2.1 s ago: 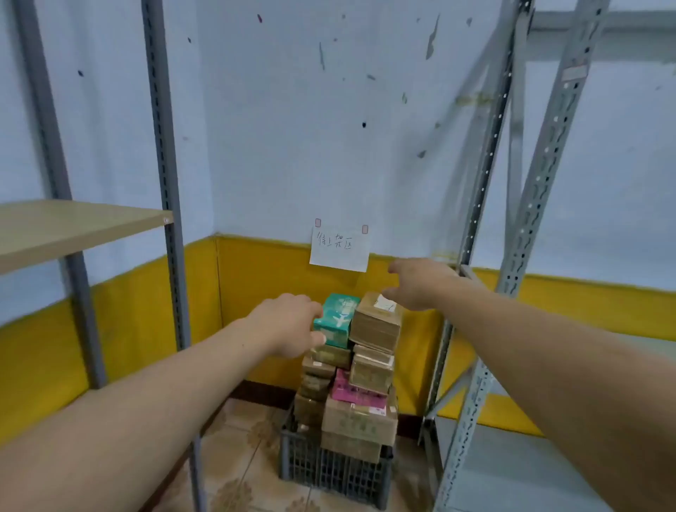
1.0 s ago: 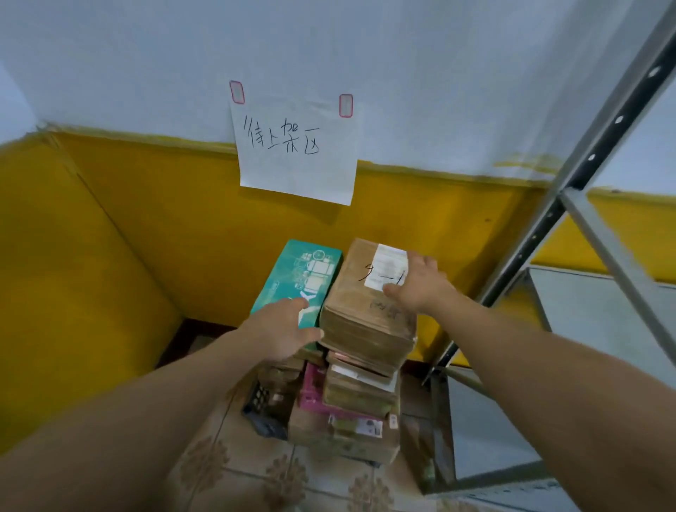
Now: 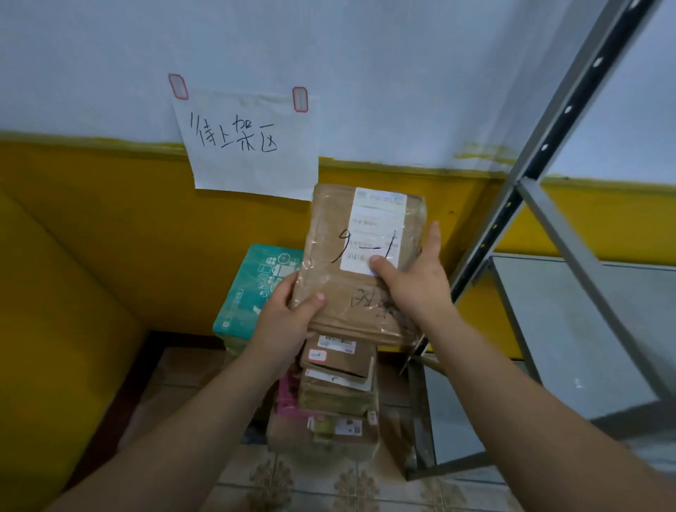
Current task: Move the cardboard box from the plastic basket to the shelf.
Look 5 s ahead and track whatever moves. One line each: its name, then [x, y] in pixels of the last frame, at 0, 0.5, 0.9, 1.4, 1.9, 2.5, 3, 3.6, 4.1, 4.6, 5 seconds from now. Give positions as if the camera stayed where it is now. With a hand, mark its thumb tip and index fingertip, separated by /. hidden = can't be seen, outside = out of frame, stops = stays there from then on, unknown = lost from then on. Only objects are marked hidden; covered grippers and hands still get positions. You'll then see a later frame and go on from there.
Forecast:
large taped brown cardboard box: [360, 263] [353, 292] hidden hidden hidden hidden outside outside [533, 460] [534, 459] [518, 428]
left hand: [321, 291]/[308, 267] [230, 351]/[221, 287] unknown
right hand: [375, 254]/[440, 219] [412, 256]/[493, 195] outside unknown

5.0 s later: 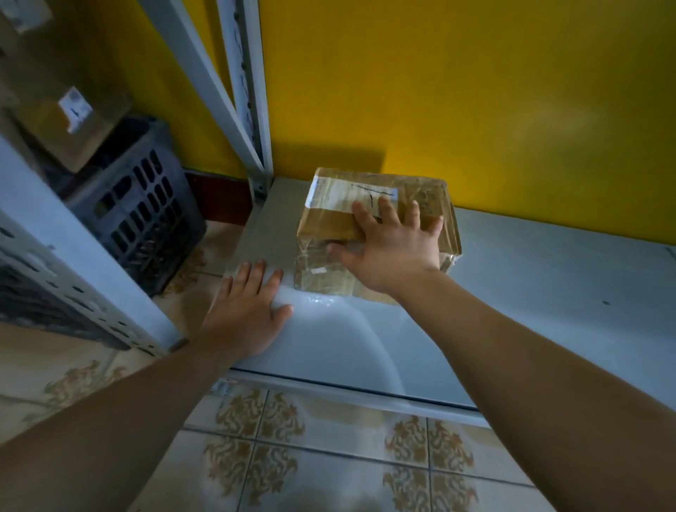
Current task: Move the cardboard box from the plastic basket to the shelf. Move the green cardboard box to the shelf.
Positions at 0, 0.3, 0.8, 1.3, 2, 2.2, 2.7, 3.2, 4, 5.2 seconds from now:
large taped brown cardboard box: [375, 230] [357, 203] [343, 189] [344, 189] [342, 183] stops
left hand: [289, 299]/[279, 263] [300, 312]/[281, 261] [304, 314]/[284, 263] [299, 310]/[284, 261] [304, 311]/[288, 263] [290, 360]/[280, 278] unknown
right hand: [329, 241]/[358, 197] [311, 207]/[341, 170] [298, 192]/[327, 157] [303, 194]/[328, 159] [343, 225]/[371, 194] [362, 263]/[409, 229] unknown

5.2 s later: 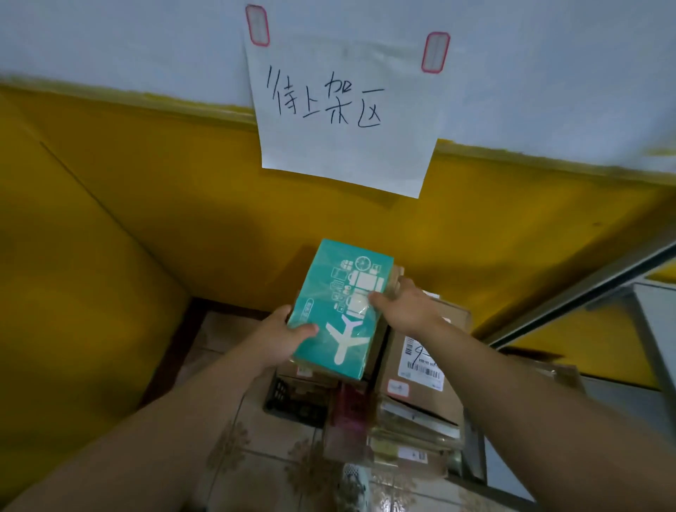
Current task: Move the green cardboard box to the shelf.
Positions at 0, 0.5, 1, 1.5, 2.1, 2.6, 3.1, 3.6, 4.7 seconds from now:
green box with airplane print: [340, 308] [340, 283] [355, 292] [520, 480] outside hidden hidden hidden outside
left hand: [315, 325]/[304, 317] [310, 306]/[296, 282] [316, 355]/[290, 266] outside/[367, 377] unknown
right hand: [371, 292]/[397, 284] [360, 262]/[378, 257] [373, 263]/[447, 235] unknown

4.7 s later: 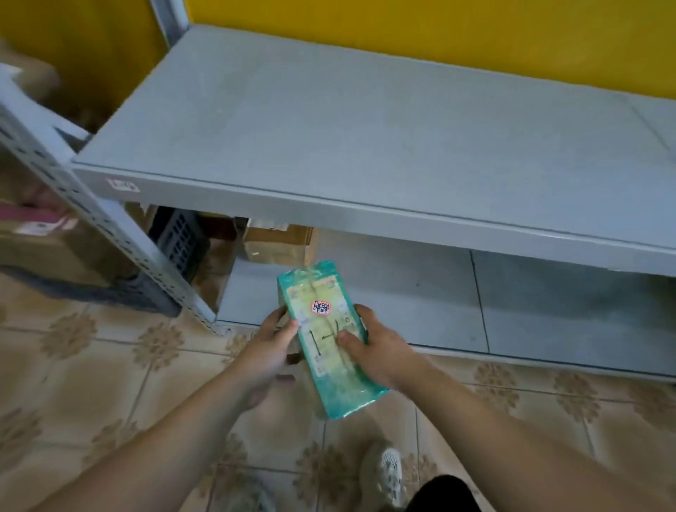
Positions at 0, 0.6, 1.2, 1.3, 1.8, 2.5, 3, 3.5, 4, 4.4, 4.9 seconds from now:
green box with airplane print: [332, 338] [340, 300] [342, 302] [343, 292] [355, 261] [356, 245] [354, 239] [354, 239] [343, 234] stops
left hand: [296, 313]/[293, 303] [320, 291]/[326, 286] [306, 303]/[296, 285] [305, 301]/[294, 283] [305, 298]/[293, 280] [305, 299]/[292, 279] [305, 299]/[292, 279] [306, 299]/[293, 278] [288, 309]/[276, 289] [267, 356]/[255, 320] outside
right hand: [337, 328]/[345, 312] [341, 292]/[348, 273] [338, 308]/[340, 281] [335, 294]/[342, 271] [329, 262]/[344, 242] [333, 248]/[347, 225] [339, 245]/[344, 221] [337, 245]/[344, 222] [334, 267]/[346, 245] [315, 306]/[337, 278] outside/[344, 418]

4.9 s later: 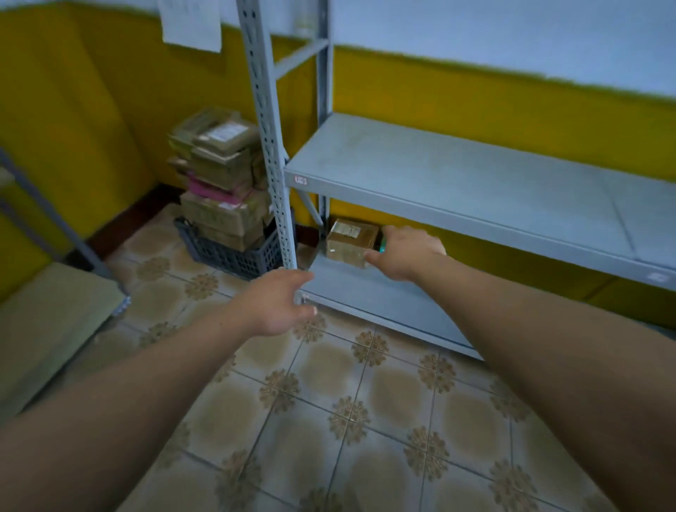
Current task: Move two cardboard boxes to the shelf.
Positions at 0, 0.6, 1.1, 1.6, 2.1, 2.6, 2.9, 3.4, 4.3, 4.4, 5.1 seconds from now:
flat brown box with red stickers: [228, 135] [228, 135] [228, 135] [228, 135] [228, 135] [228, 135] [241, 135] [249, 139] [226, 115] [216, 116] [198, 118]
small brown box with white label: hidden hidden hidden hidden hidden [198, 65] [198, 65] [198, 65] [198, 65] [198, 65] [211, 88]
left hand: [319, 305]/[313, 268] outside [26, 177]/[37, 155] [89, 135]/[95, 129] [146, 119]/[154, 121] [192, 136]/[199, 144] [196, 137]/[203, 143] [217, 129]/[224, 127] [217, 114]/[221, 111] [206, 112]/[211, 109] [187, 114]/[193, 113]
right hand: [364, 248]/[387, 234] [22, 187]/[104, 171] [100, 131]/[140, 128] [153, 111]/[177, 113] [194, 115]/[214, 116] [227, 137]/[252, 144] [243, 138]/[261, 143] [257, 137]/[268, 146] [236, 114]/[243, 124] [237, 114]/[246, 125] [235, 134]/[245, 144]

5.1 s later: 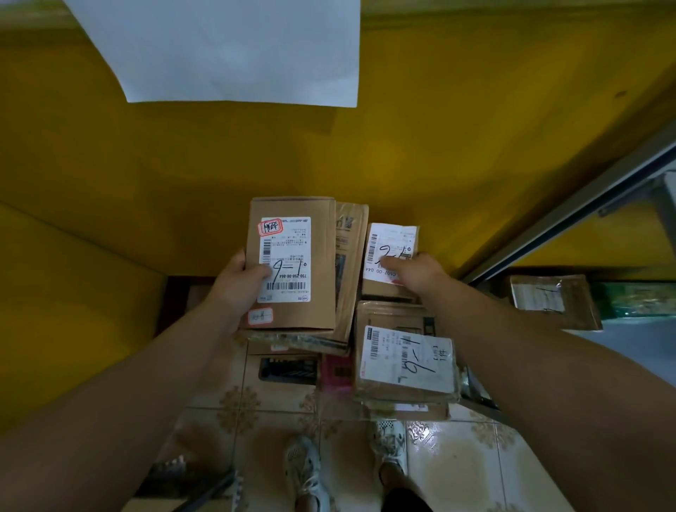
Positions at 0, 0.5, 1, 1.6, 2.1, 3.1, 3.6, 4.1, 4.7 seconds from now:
flat brown box with red stickers: [290, 264] [295, 259] [269, 233] hidden hidden outside outside [572, 403] [575, 392]
small brown box with white label: [390, 260] [405, 230] hidden hidden hidden hidden outside outside outside
left hand: [268, 269]/[270, 252] [261, 260]/[250, 238] [191, 227]/[179, 192] unknown
right hand: [377, 262]/[390, 262] [396, 232]/[435, 225] [474, 260]/[500, 230] unknown

